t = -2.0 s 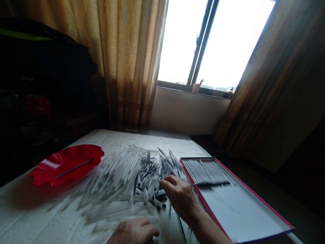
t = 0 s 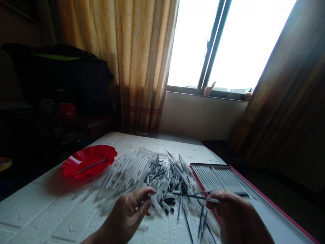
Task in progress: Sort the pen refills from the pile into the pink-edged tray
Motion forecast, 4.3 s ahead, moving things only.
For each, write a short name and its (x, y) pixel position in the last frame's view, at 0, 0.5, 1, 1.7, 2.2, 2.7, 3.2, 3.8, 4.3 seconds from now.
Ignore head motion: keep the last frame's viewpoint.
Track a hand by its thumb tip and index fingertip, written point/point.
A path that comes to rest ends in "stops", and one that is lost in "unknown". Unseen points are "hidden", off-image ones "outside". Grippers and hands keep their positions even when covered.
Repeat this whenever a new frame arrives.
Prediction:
translucent pen barrel: (154, 202) (156, 202) (155, 203) (157, 203) (160, 212) (161, 211) (161, 213) (161, 214) (161, 217)
black pen refill: (194, 197) (189, 202) (184, 209) hidden hidden hidden hidden hidden hidden
small black pen end plug: hidden hidden hidden hidden (174, 203) (173, 206) (172, 208) (171, 209) (172, 213)
left hand: (153, 201)/(156, 194) (151, 201)/(154, 198) (151, 204)/(156, 200) (152, 207)/(158, 207) (156, 215)/(159, 218) (157, 214)/(160, 216) (155, 216)/(160, 216) (156, 218)/(160, 222) (157, 221)/(162, 222)

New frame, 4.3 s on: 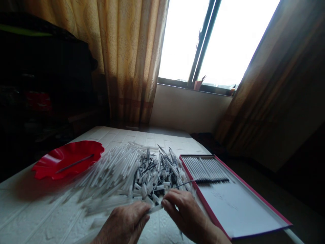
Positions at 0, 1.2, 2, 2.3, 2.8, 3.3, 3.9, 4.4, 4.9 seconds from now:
translucent pen barrel: (151, 210) (151, 211) (151, 210) (151, 208) (151, 210) (151, 207) (150, 206) (149, 197) (141, 214)
left hand: (147, 215)/(152, 215) (146, 217)/(153, 216) (147, 215)/(151, 215) (146, 211)/(151, 213) (146, 216)/(151, 217) (144, 213)/(150, 214) (144, 211)/(150, 206) (139, 191)/(140, 188) (144, 202)/(149, 205)
right hand: (164, 199)/(167, 213) (162, 198)/(168, 217) (162, 200)/(167, 215) (162, 202)/(161, 208) (163, 202)/(168, 219) (165, 204)/(166, 209) (166, 201)/(166, 209) (168, 214)/(167, 219) outside

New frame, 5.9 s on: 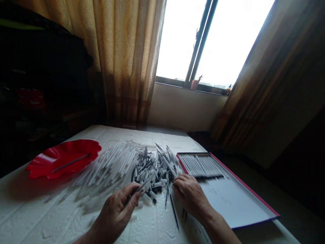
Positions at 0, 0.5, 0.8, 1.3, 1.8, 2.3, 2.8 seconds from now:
translucent pen barrel: (136, 190) (140, 197) (142, 198) (145, 200) (146, 202) (146, 204) (146, 206)
translucent pen cap: hidden hidden (164, 189) (161, 196) (159, 200) (158, 202) (155, 204)
left hand: (139, 193)/(142, 193) (141, 198)/(146, 195) (142, 201)/(147, 196) (142, 204)/(149, 203) (141, 206)/(148, 203) (143, 207)/(149, 206) (142, 208)/(147, 214)
right hand: (174, 186)/(173, 191) (160, 187)/(155, 183) (166, 190)/(162, 188) (164, 198)/(161, 198) (161, 202)/(154, 200) (161, 201)/(157, 207) (156, 202)/(163, 217)

